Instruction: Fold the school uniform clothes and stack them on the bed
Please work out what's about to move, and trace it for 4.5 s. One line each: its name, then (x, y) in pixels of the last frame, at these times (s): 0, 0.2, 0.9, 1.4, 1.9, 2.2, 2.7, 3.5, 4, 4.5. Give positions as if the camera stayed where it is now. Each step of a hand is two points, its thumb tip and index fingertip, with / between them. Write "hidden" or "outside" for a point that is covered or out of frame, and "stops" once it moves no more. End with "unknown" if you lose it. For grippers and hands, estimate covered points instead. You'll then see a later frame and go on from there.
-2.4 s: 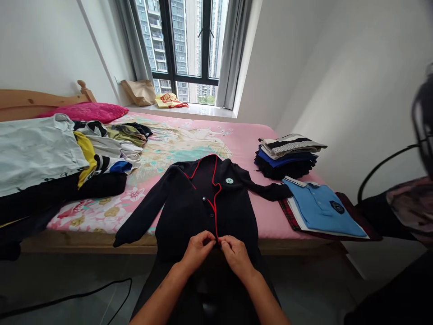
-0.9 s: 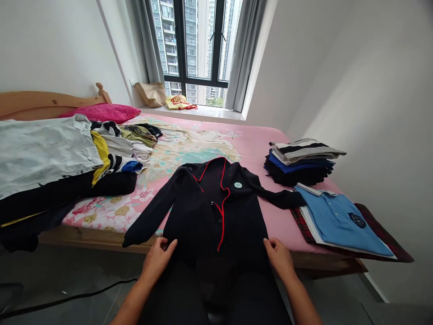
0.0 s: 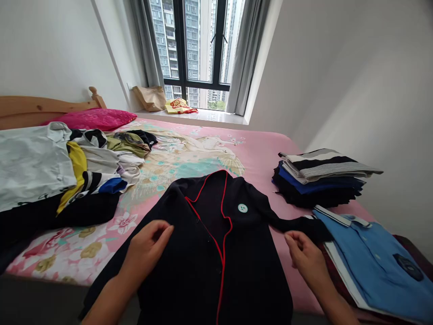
navy school cardigan with red trim: (213, 239) (216, 227) (217, 208) (217, 210) (218, 224) (216, 226) (216, 234) (215, 245) (216, 239) (216, 237)
left hand: (171, 229)/(168, 231) (205, 191)/(199, 190) (202, 163)/(200, 162) (194, 174)/(192, 170) unknown
right hand: (285, 237)/(284, 237) (252, 190)/(251, 191) (243, 168)/(243, 169) (249, 179)/(253, 174) (299, 216)/(296, 209) (274, 220)/(276, 218) (278, 283)/(282, 298) (267, 290)/(263, 285) (226, 222)/(231, 216) (229, 216)/(232, 217)

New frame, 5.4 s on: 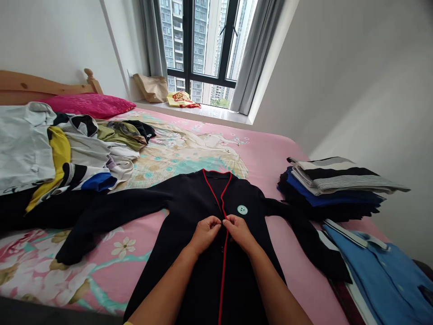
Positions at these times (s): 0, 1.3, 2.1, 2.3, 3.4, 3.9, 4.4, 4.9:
navy school cardigan with red trim: (215, 242) (219, 236) (215, 255) (215, 258) (214, 258) (215, 258) (214, 262) (214, 266)
left hand: (221, 225)/(221, 226) (223, 223)/(219, 221) (219, 243)/(221, 243) (222, 259)/(225, 254) (220, 262)/(222, 258) (221, 261)/(220, 259) (222, 250)/(220, 257) (221, 306)/(225, 300)
right hand: (223, 220)/(224, 224) (225, 218)/(225, 223) (235, 259)/(233, 264) (232, 261)/(231, 263) (226, 262)/(226, 261) (226, 256)/(228, 258) (216, 301)/(224, 292) (235, 300)/(236, 312)

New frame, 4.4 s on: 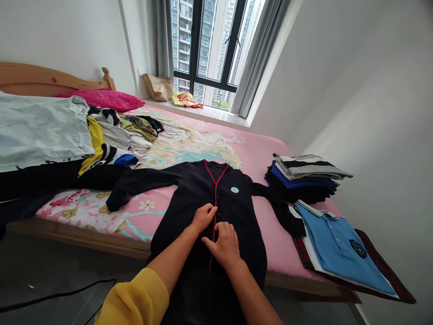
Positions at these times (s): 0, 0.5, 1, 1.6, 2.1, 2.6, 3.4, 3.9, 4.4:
navy school cardigan with red trim: (212, 212) (212, 213) (212, 213) (211, 213) (212, 214) (214, 215) (213, 222) (211, 218) (210, 215)
left hand: (217, 208)/(215, 214) (215, 238)/(217, 236) (216, 239)/(218, 240) (214, 240)/(215, 238) (219, 235)/(215, 237) (160, 241)/(151, 236) (152, 245)/(149, 256) (179, 196)/(176, 203) (180, 178)/(175, 181)
right hand: (212, 234)/(217, 231) (224, 236)/(224, 243) (225, 237)/(221, 239) (221, 241)/(220, 242) (224, 235)/(222, 239) (270, 255)/(272, 256) (264, 249)/(265, 261) (249, 206)/(249, 215) unknown

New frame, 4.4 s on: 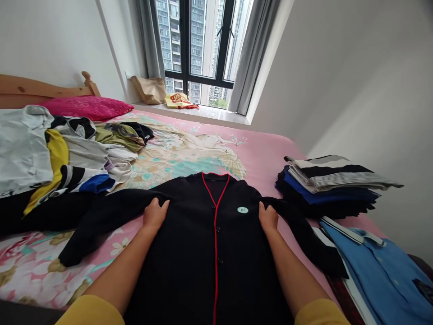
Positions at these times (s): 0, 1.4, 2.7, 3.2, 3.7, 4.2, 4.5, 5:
navy school cardigan with red trim: (212, 248) (214, 235) (214, 236) (210, 229) (211, 231) stops
left hand: (170, 200)/(164, 204) (211, 186)/(209, 192) (211, 206)/(214, 207) (213, 203)/(215, 206) (213, 204)/(215, 207) (211, 206)/(212, 206) (211, 207)/(214, 207) (215, 205)/(216, 207)

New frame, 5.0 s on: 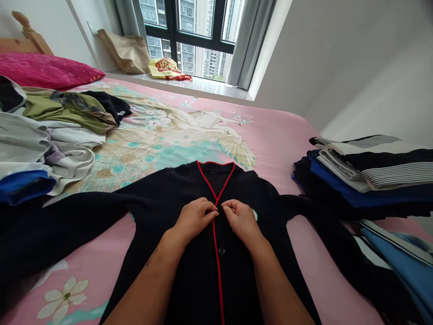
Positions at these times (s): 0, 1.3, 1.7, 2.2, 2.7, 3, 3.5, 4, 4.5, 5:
navy school cardigan with red trim: (212, 242) (215, 242) (217, 243) (214, 248) (214, 248) (214, 248) (215, 257) (216, 267) (213, 271) (215, 273)
left hand: (216, 212)/(217, 214) (178, 187)/(164, 178) (160, 182)/(157, 177) (169, 184)/(163, 176) unknown
right hand: (225, 206)/(222, 207) (261, 189)/(259, 184) (264, 182)/(263, 177) (255, 199)/(261, 185) outside/(343, 322) outside outside outside outside outside

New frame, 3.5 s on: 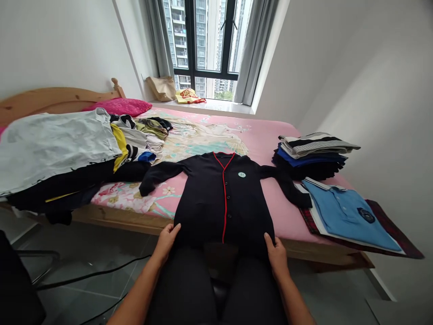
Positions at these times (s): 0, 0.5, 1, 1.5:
left hand: (182, 224)/(181, 228) (179, 227)/(178, 231) (178, 240)/(180, 243) (178, 247)/(178, 243)
right hand: (267, 234)/(265, 236) (272, 236)/(269, 241) (270, 247)/(265, 250) (268, 251)/(266, 249)

